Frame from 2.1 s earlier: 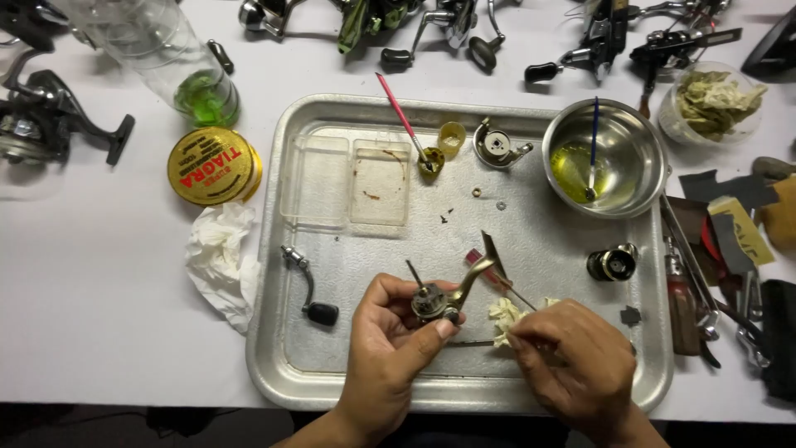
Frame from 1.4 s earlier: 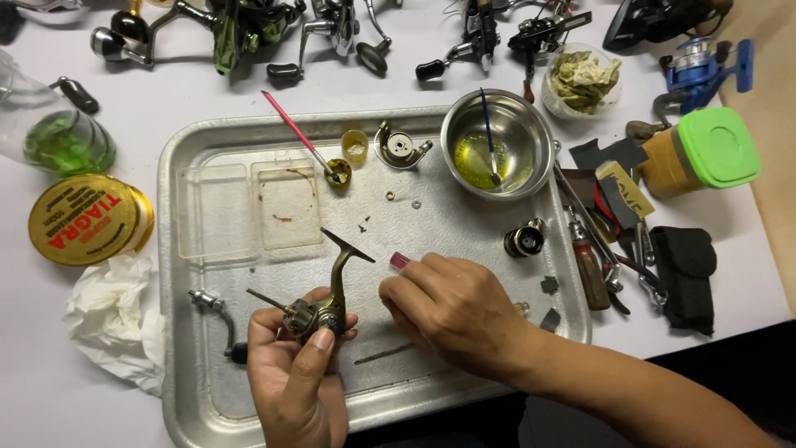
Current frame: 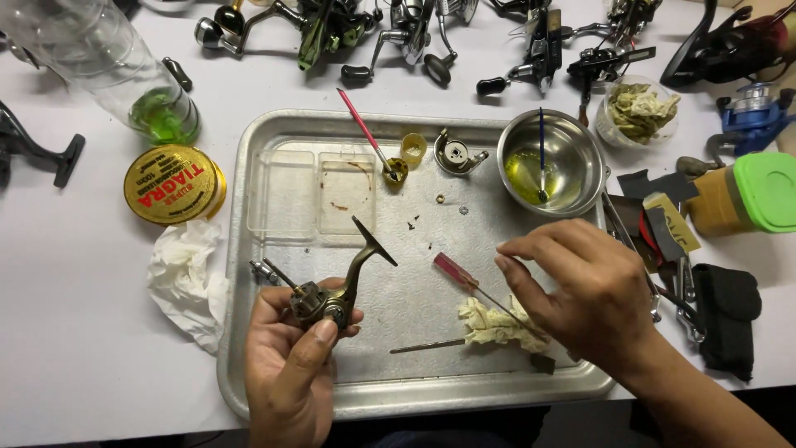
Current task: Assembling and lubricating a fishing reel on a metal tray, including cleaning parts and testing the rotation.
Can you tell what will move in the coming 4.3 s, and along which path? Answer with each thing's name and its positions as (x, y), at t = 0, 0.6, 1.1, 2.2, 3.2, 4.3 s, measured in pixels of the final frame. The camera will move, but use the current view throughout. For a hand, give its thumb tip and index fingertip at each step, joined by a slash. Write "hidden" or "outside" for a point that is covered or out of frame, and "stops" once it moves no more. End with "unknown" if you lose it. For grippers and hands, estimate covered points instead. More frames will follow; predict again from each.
bronze reel body with bare shaft: (328, 302) (379, 311) (435, 342) (237, 311) (243, 307) (285, 311)
tiny metal bushing: (315, 254) (315, 254) (315, 254) hidden (323, 260) (485, 314)
left hand: (326, 328)/(304, 302) (378, 334)/(361, 311) (422, 375)/(412, 335) (241, 333)/(214, 318) (247, 330)/(219, 313) (294, 337)/(248, 321)
right hand: (497, 256)/(506, 251) (503, 247)/(511, 245) (492, 324)/(479, 288) (312, 264)/(306, 256) (318, 252)/(337, 255) (486, 312)/(479, 316)

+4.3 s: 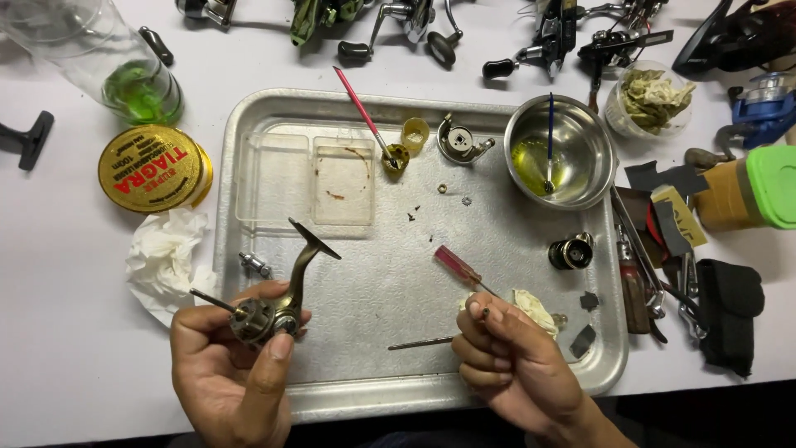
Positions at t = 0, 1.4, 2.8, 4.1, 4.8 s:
bronze reel body with bare shaft: (274, 314) (368, 312) stops
left hand: (283, 342)/(233, 324) (378, 340)/(338, 318) stops
right hand: (488, 314)/(480, 318) (492, 320)/(482, 328) (484, 327)/(476, 328) (486, 319)/(477, 332) (482, 325)/(472, 333)

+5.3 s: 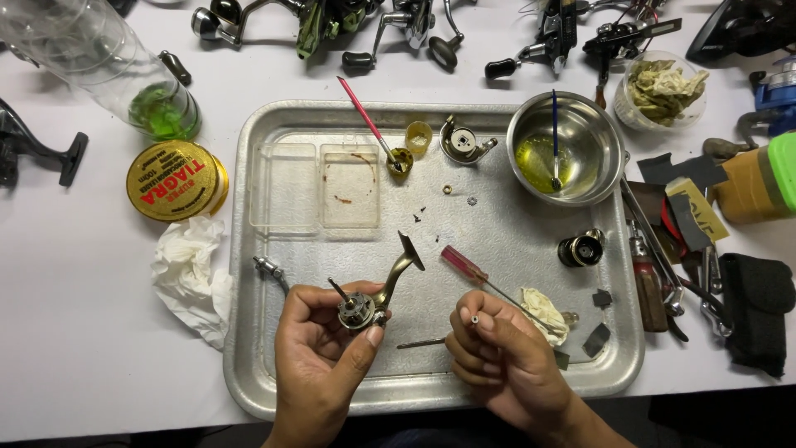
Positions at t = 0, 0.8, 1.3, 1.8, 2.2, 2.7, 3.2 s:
bronze reel body with bare shaft: (367, 307) (366, 307) (365, 306) (322, 299) (269, 306) (267, 308) (260, 315)
tiny metal bushing: (474, 320) (469, 328) (467, 329) (489, 315) (403, 279) (316, 244) (316, 244)
left hand: (378, 331)/(340, 310) (374, 333)/(337, 309) (373, 332)/(333, 308) (322, 321)/(292, 301) (262, 328)/(235, 311) (255, 329)/(232, 313) (249, 339)/(224, 321)
right hand: (476, 317)/(467, 323) (475, 332)/(472, 330) (470, 332)/(468, 326) (489, 316)/(486, 317) (359, 262)/(374, 265) (334, 214)/(335, 226) (313, 229)/(344, 241)

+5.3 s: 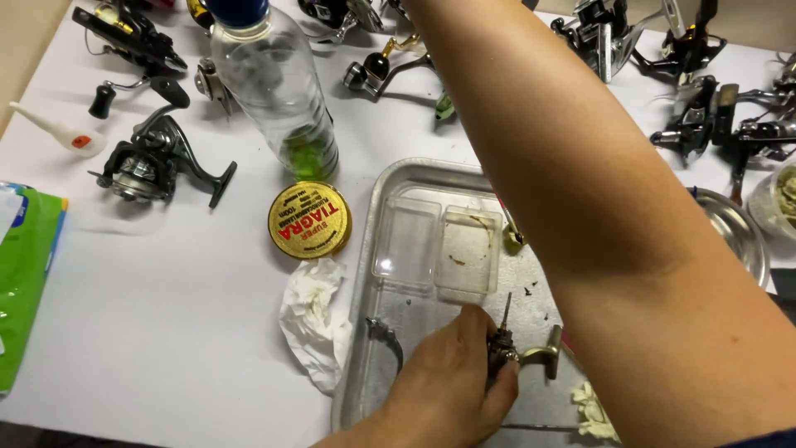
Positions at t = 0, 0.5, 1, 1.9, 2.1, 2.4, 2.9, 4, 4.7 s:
black and silver spinning reel: hidden hidden (575, 38) (564, 328) (565, 335) (559, 337) (561, 338) (558, 331) (566, 332)
round silver and black drag knob: hidden hidden hidden (654, 325) (651, 334) (645, 338) (639, 331) (633, 320) (644, 324)
left hand: (514, 367)/(486, 340) (520, 378)/(485, 345) (535, 366)/(514, 263) (607, 378)/(576, 284) (609, 388)/(583, 298) (592, 386)/(583, 286) (605, 394)/(586, 305) (597, 386)/(582, 276) (602, 387)/(590, 275)

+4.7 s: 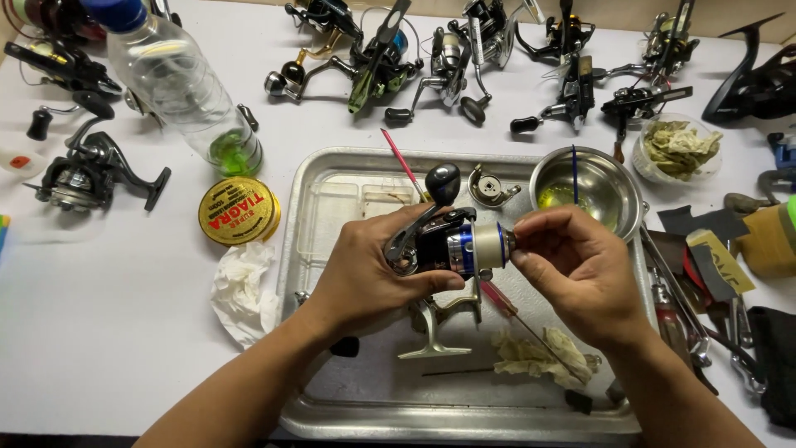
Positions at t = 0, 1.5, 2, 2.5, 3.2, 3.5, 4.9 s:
black and silver spinning reel: (432, 250) (418, 242) (433, 261) (438, 262) (442, 267) (443, 267) (444, 277)
blue and silver spool with white line: (481, 248) (469, 233) (484, 261) (488, 264) (493, 270) (494, 270) (497, 279)
round silver and black drag knob: (510, 244) (503, 227) (512, 261) (514, 263) (519, 270) (520, 271) (523, 280)
left hand: (460, 288)/(449, 202) (446, 271)/(441, 210) (463, 301)/(457, 230) (465, 302)/(458, 229) (468, 307)/(464, 231) (472, 310)/(465, 235) (469, 319)/(460, 235)
right hand: (518, 262)/(518, 237) (523, 365)/(529, 362) (518, 273)/(515, 262) (520, 270)/(519, 267) (529, 276)/(531, 271) (530, 272)/(524, 263) (525, 266)/(521, 266)

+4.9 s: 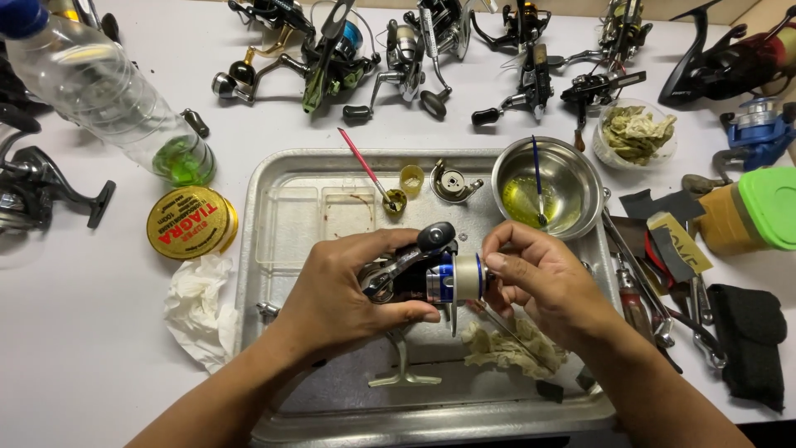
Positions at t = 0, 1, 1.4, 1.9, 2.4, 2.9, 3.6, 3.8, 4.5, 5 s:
black and silver spinning reel: (405, 280) (401, 275) (404, 280) (401, 286) (397, 277) (395, 270) (400, 272) (399, 276) (380, 269) (378, 265)
blue and silver spool with white line: (459, 279) (456, 273) (461, 281) (455, 291) (449, 281) (447, 272) (453, 274) (462, 278) (523, 274) (512, 291)
round silver and black drag knob: (488, 276) (483, 272) (484, 278) (485, 293) (490, 284) (485, 276) (502, 267) (511, 271) (573, 282) hidden
left hand: (433, 321)/(420, 236) (429, 316)/(419, 232) (432, 322)/(427, 235) (425, 326)/(429, 246) (423, 314)/(424, 238) (421, 306)/(419, 239) (426, 309)/(423, 235) (428, 314)/(426, 239) (398, 304)/(405, 229) (388, 298)/(396, 223)
right hand: (489, 262)/(486, 263) (489, 273)/(488, 264) (489, 289)/(499, 271) (491, 296)/(511, 306) (497, 290)/(509, 287) (507, 282)/(501, 268) (466, 309)/(460, 252) (467, 309)/(467, 257) (532, 303)/(530, 251) (510, 316)/(515, 269)

